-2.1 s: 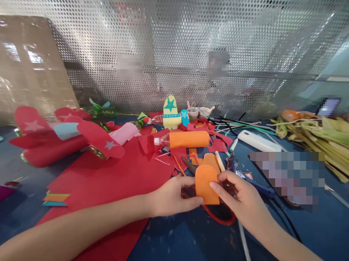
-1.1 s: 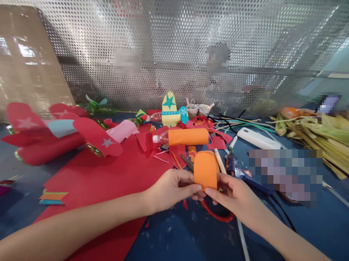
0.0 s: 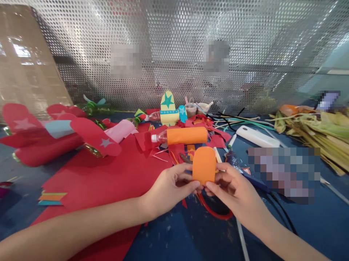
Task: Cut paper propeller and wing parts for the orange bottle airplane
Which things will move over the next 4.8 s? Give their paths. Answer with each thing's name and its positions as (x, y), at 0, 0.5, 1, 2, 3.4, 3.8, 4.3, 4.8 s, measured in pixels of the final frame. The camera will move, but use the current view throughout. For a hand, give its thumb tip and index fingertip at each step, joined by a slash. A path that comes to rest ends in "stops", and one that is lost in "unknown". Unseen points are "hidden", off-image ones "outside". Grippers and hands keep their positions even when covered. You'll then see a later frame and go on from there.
small orange paper wing: (204, 166) (202, 164) (202, 163) (214, 197) (209, 169) (209, 171) (202, 180) (210, 181)
left hand: (201, 184)/(200, 174) (199, 179)/(190, 168) (199, 179)/(191, 165) (205, 191)/(204, 185) (198, 183)/(197, 187) (203, 187)/(206, 188) (202, 184)/(196, 190) (203, 183)/(203, 189)
right hand: (206, 181)/(207, 173) (208, 181)/(211, 172) (208, 182)/(209, 179) (214, 186)/(212, 185) (209, 184)/(207, 187) (208, 186)/(212, 194) (210, 187)/(210, 188) (210, 187)/(216, 195)

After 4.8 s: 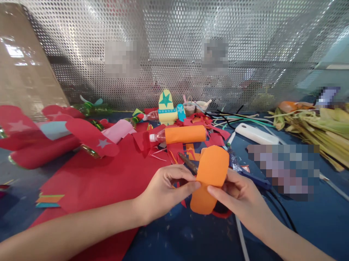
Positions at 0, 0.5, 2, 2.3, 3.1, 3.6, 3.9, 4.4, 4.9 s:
small orange paper wing: (208, 180) (217, 173) (180, 148) (178, 149) (178, 155) (178, 148) (177, 148) (174, 144) (184, 152)
large orange paper wing: (207, 160) (207, 160) (207, 160) (207, 160) (207, 160) (207, 160) (208, 165) (197, 159) (195, 187)
red and yellow handled scissors: (219, 207) (219, 207) (208, 187) (212, 186) (215, 139) (211, 134) (213, 136) stops
left hand: (201, 183)/(201, 188) (200, 181)/(204, 176) (183, 160)/(179, 158) (183, 162)/(178, 157) (184, 166)/(177, 160) (182, 160)/(178, 160) (182, 160)/(182, 156) (180, 158)/(180, 155) (185, 167)/(188, 163)
right hand: (209, 186)/(214, 194) (213, 183)/(207, 183) (210, 191)/(210, 177) (220, 190)/(214, 179) (220, 140)/(220, 137) (210, 137)/(212, 134) (207, 156)/(199, 151) (208, 158)/(205, 151) (197, 180)/(196, 174)

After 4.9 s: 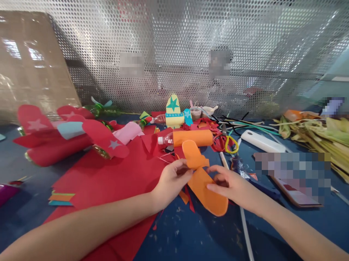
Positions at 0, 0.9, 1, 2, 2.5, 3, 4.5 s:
small orange paper wing: (194, 156) (202, 163) (203, 166) (201, 165) (208, 179) (199, 170) (170, 142)
large orange paper wing: (208, 191) (217, 195) (217, 196) (215, 194) (227, 197) (228, 181) (220, 163)
left hand: (195, 171)/(198, 167) (200, 174)/(202, 172) (199, 173)/(201, 173) (203, 177)/(202, 176) (198, 179)/(202, 177) (195, 170)/(194, 166) (177, 152)/(176, 151)
right hand: (207, 185)/(205, 178) (210, 177)/(211, 183) (211, 177)/(211, 183) (211, 175)/(210, 176) (214, 175)/(212, 177) (227, 161)/(222, 159) (179, 199)/(178, 172)

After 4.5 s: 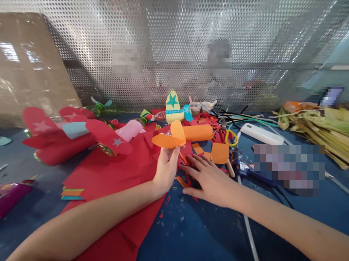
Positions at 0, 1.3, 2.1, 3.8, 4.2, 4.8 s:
small orange paper wing: (172, 137) (176, 139) (176, 138) (176, 139) (210, 166) (213, 191)
orange paper-wrapped bottle: (191, 133) (191, 133) (191, 133) (191, 133) (186, 138) (188, 122)
orange and red paper scraps: (187, 181) (189, 177) (226, 126) hidden hidden hidden
left hand: (178, 147)/(178, 145) (182, 149)/(181, 145) (183, 148)/(182, 144) (182, 148)/(182, 145) (200, 177)/(201, 174) (201, 185)/(205, 187)
right hand: (183, 190)/(180, 165) (195, 177)/(193, 179) (223, 124)/(219, 122) (203, 180)/(199, 167) (206, 147)/(202, 131) (203, 132)/(201, 117)

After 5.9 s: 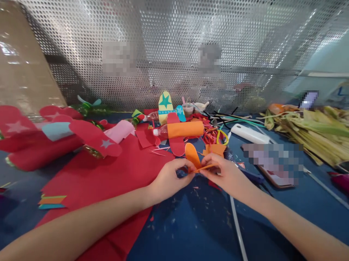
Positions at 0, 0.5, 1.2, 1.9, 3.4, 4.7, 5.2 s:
small orange paper wing: (195, 159) (194, 162) (198, 164) (200, 168) stops
large orange paper wing: (215, 151) (215, 151) (215, 151) (215, 151) (206, 203) (213, 212) (217, 233)
large red paper sheet: (117, 174) (117, 174) (130, 186) (126, 188) (133, 174) stops
left hand: (193, 173)/(193, 172) (190, 171)/(190, 172) (164, 169)/(169, 158) (146, 179)/(157, 155) (185, 171)/(187, 163) (199, 211)/(195, 217) (203, 224)/(209, 202)
right hand: (201, 170)/(202, 165) (205, 176)/(201, 169) (208, 170)/(209, 171) (202, 190)/(211, 198) (229, 217)/(218, 223) (235, 225)/(236, 232) (249, 232)/(241, 241)

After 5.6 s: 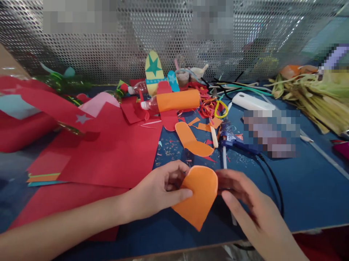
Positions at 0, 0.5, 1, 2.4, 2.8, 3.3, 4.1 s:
large orange paper wing: (197, 196) (197, 204) (206, 203) (213, 213) (211, 212) (205, 207) (212, 217)
left hand: (193, 194)/(191, 182) (192, 185)/(196, 182) (192, 183)/(196, 183) (191, 198)/(200, 182) (190, 188)/(201, 180) (188, 190)/(195, 185) (191, 202)/(197, 187)
right hand: (221, 193)/(212, 181) (209, 199)/(209, 210) (219, 192)/(218, 196) (225, 205)/(218, 197) (223, 202)/(217, 197) (218, 203)/(213, 199) (219, 200)/(224, 219)

